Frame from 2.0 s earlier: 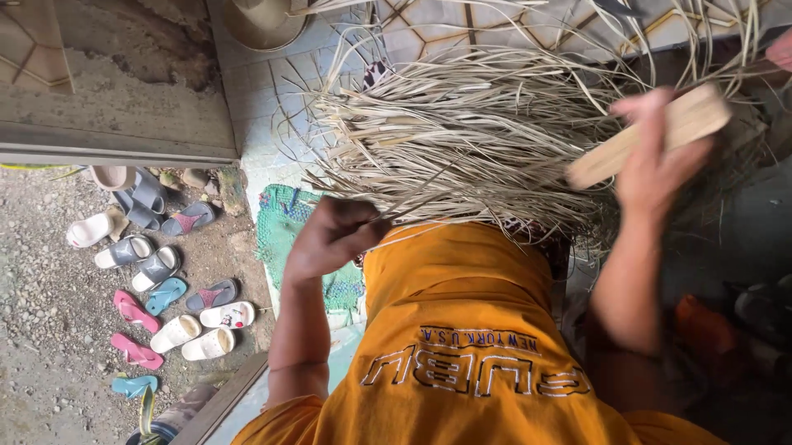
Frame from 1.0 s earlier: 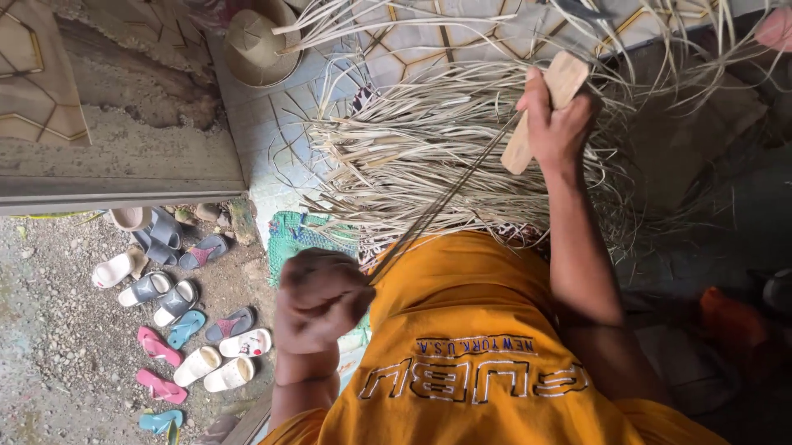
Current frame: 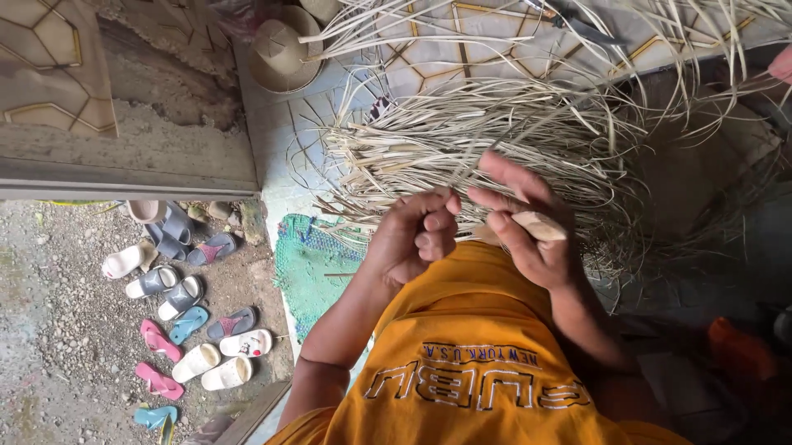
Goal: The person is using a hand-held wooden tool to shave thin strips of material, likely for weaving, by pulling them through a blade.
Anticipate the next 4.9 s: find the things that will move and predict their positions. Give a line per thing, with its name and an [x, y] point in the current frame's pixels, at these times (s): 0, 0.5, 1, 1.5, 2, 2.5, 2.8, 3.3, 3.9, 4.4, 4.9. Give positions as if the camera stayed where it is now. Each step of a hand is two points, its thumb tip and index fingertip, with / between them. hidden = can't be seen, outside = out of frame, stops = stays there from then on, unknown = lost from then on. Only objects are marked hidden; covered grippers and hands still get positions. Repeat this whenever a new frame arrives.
flat wooden scraper stick: [525, 227] [507, 186] [627, 130] [543, 207] [546, 195] [490, 193] [575, 139] [610, 163] [499, 198] [568, 151] [562, 165]
few long pale leaf strips: [483, 158] [527, 137] [459, 168] [485, 156] [490, 164] [518, 144] [502, 190] [475, 175] [512, 150] [487, 205] [606, 143]
left hand: [440, 196]/[455, 205] [464, 221]/[466, 235] [423, 208]/[424, 223] [447, 186]/[455, 201] [455, 191]/[463, 204] [461, 208]/[459, 221] [452, 245]/[449, 259] [425, 218]/[424, 220] [466, 211]/[451, 216] [440, 262]/[425, 276] [481, 177]/[473, 150]
right hand: [490, 212]/[478, 203] [479, 160]/[490, 181] [624, 100]/[638, 73] [526, 185]/[520, 159] [525, 169]/[512, 148] [465, 171]/[483, 192] [559, 114]/[567, 133] [598, 138]/[620, 106] [468, 183]/[468, 178] [552, 111]/[564, 138] [543, 130]/[558, 161]

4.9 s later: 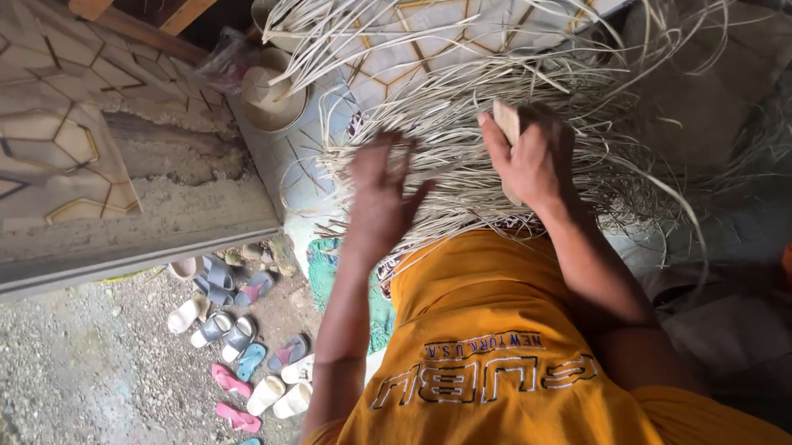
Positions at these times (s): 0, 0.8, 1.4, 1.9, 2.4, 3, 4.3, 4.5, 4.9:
flat wooden scraper stick: [509, 146] [541, 122] [609, 92] [707, 81] [608, 108] [441, 153] [433, 127] [483, 87] [584, 70]
few long pale leaf strips: [544, 114] [507, 171] [521, 187] [526, 202] [401, 144] [429, 109] [412, 163] [435, 151] [419, 181]
left hand: [427, 179]/[410, 157] [487, 212]/[496, 206] [444, 290]/[450, 292] [368, 333]/[369, 337] [385, 184]/[393, 188] [401, 166]/[414, 167] [401, 182]/[409, 188] [403, 207]/[410, 208] [289, 273]/[289, 262]
right hand: [479, 118]/[506, 143] [522, 91]/[526, 115] [602, 53]/[605, 63] [721, 32]/[703, 63] unknown

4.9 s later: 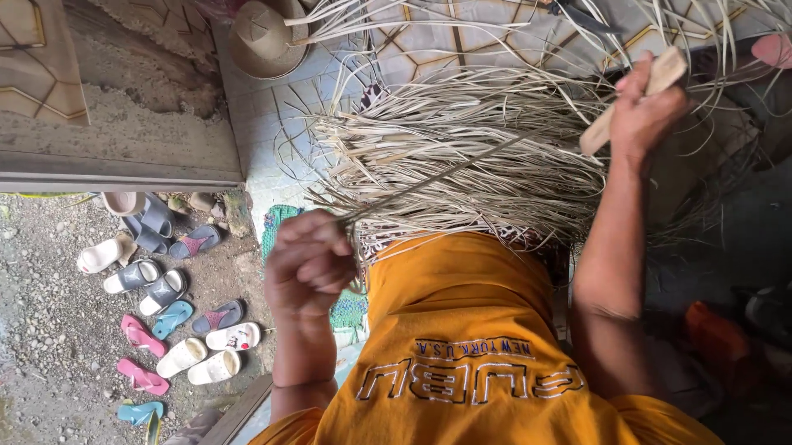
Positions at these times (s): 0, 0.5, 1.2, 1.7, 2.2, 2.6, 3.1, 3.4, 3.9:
flat wooden scraper stick: [632, 101] [685, 112] [493, 150] [623, 96] [594, 168] [523, 156] [539, 128] [639, 101] [731, 155]
few long pale leaf strips: [464, 167] [407, 149] [450, 167] [311, 269] [305, 185] [330, 160] [492, 136] [509, 128] [299, 132]
left hand: [324, 234]/[335, 222] [344, 164]/[354, 166] [434, 169]/[440, 178] [226, 213]/[233, 216] [409, 136]/[418, 122] [462, 164]/[468, 171] [487, 160]/[489, 154] [453, 180]/[465, 174] [386, 120]/[394, 116]
right hand: [646, 56]/[637, 67] [728, 77]/[698, 66] [455, 119]/[458, 141] [643, 50]/[636, 61] [619, 133]/[583, 148] [511, 123]/[504, 95] [506, 107]/[512, 128] [653, 56]/[666, 54] outside/[761, 116]

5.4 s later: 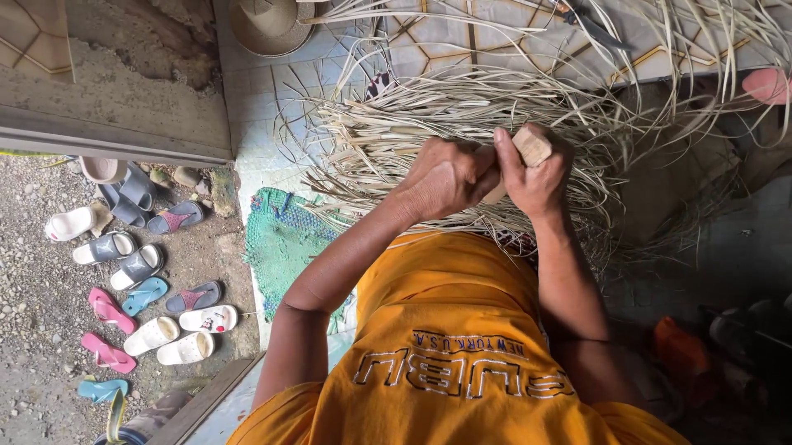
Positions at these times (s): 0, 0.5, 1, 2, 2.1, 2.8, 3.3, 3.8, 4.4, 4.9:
flat wooden scraper stick: [520, 158] [638, 131] [614, 139] [546, 163] [552, 152] [608, 133] [547, 148] [623, 126] [778, 201] outside
few long pale leaf strips: [493, 151] [495, 188] [18, 46] [558, 108] [555, 108] [515, 128] [523, 145] [535, 165] [480, 212] [210, 230]
left hand: [497, 173]/[476, 177] [390, 260]/[377, 275] [1, 170]/[6, 194] [502, 179]/[497, 195] [504, 179]/[500, 197] [384, 156]/[451, 130] [509, 159]/[510, 161] [467, 206]/[474, 205] [347, 230]/[341, 231] [319, 179]/[323, 183]
right hand: [495, 131]/[508, 151] [659, 87]/[661, 98] unknown

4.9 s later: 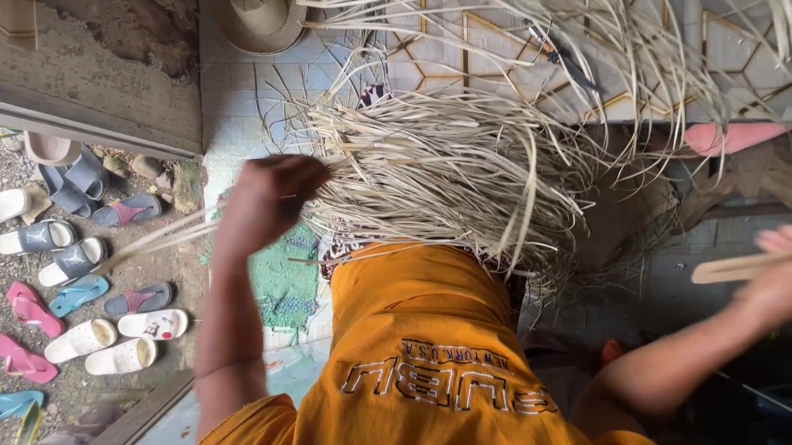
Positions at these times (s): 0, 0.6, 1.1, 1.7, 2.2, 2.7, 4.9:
flat wooden scraper stick: [749, 266] [560, 235] [622, 254] [655, 273] [537, 194] [521, 195] [558, 170]
few long pale leaf strips: [204, 222] [594, 204] [653, 218] [674, 195] hidden hidden hidden
few long pale leaf strips: hidden hidden hidden hidden [488, 157] [491, 174] [494, 108]
left hand: [323, 180]/[328, 185] [514, 219]/[516, 210] [450, 185]/[465, 170] [419, 128]/[431, 158] [462, 175]/[460, 174] [473, 197]/[461, 196] [420, 97]/[430, 83]
right hand: outside/[779, 211] [584, 203]/[561, 205] [677, 224]/[657, 220] [660, 238]/[668, 231] [547, 151]/[526, 179] [526, 160]/[509, 160] [559, 145]/[561, 132]

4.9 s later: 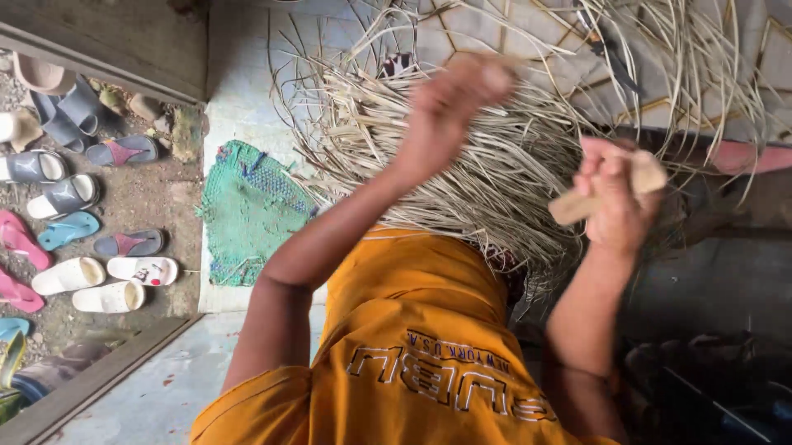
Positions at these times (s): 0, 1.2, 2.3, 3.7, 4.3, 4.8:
flat wooden scraper stick: [608, 189] [602, 187] [472, 188] [636, 218] [703, 286] [552, 207]
few long pale leaf strips: [557, 114] [495, 17] [425, 123] [523, 177] [453, 136] [527, 161]
left hand: [480, 90]/[497, 78] [304, 18]/[312, 25] [409, 107]/[401, 127] [359, 170]/[357, 183] [399, 150]/[402, 149] [486, 188]/[483, 195]
right hand: [615, 163]/[618, 148] [643, 133]/[621, 122] [451, 156]/[444, 138] [684, 184]/[676, 180] [781, 272]/[754, 249] [571, 175]/[535, 179]

